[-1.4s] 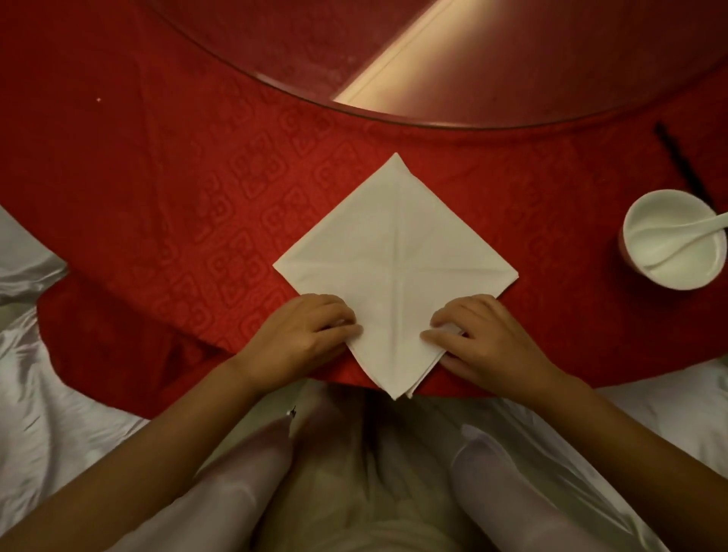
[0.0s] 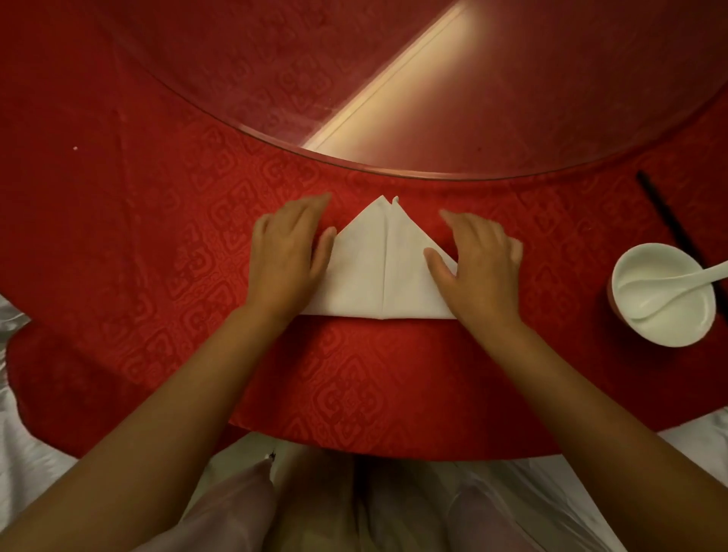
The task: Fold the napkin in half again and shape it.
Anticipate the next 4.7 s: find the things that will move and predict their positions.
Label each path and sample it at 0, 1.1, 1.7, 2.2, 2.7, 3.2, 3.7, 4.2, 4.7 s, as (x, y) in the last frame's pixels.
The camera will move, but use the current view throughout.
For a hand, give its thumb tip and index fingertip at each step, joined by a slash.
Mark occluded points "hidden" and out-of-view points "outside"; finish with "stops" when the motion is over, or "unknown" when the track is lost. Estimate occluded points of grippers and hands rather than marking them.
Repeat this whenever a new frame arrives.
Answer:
white cloth napkin: (383, 271) (377, 274) (386, 274) (394, 276) (378, 271) (345, 260) (332, 278) stops
left hand: (328, 228)/(325, 199) (296, 293)/(304, 248) (386, 274)/(393, 230) (421, 263)/(415, 211) (408, 254)/(404, 205) (315, 263)/(332, 277) (269, 305)/(262, 284) (339, 302)/(323, 256) (321, 310)/(303, 261)
right hand: (431, 248)/(442, 216) (423, 294)/(434, 243) (413, 283)/(426, 237) (483, 303)/(491, 306) (450, 276)/(449, 271) (306, 283)/(313, 252) (355, 257)/(353, 196) (344, 251)/(327, 214) (348, 255)/(340, 205)

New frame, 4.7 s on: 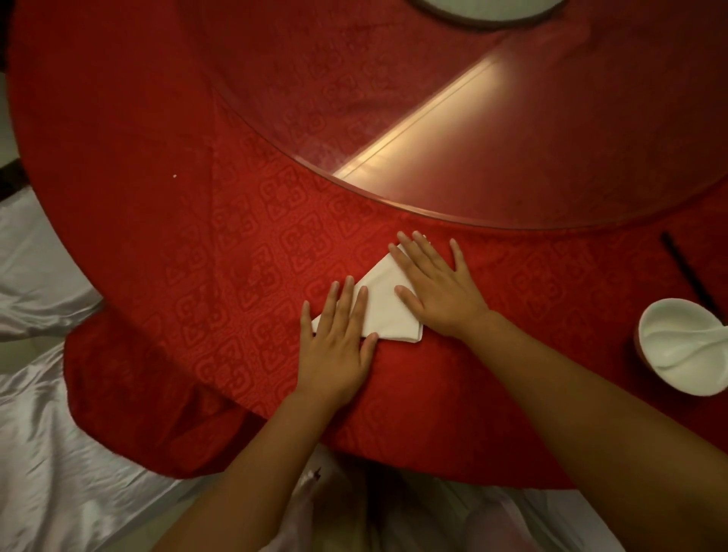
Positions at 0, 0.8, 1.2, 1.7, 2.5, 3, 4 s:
white cloth napkin: (384, 305) (401, 318) (433, 326) (500, 258) (607, 332) (587, 376) (594, 379)
left hand: (372, 332)/(359, 288) (376, 299)/(386, 304) (371, 262)/(340, 249) (446, 226)/(445, 210) (620, 227)/(612, 217) (590, 305)/(588, 300) (592, 305)/(597, 255)
right hand: (397, 286)/(394, 242) (427, 321)/(430, 296) (452, 307)/(454, 297) (592, 278)/(703, 169) (688, 404)/(694, 401) (627, 442)/(640, 436) (626, 437)/(652, 426)

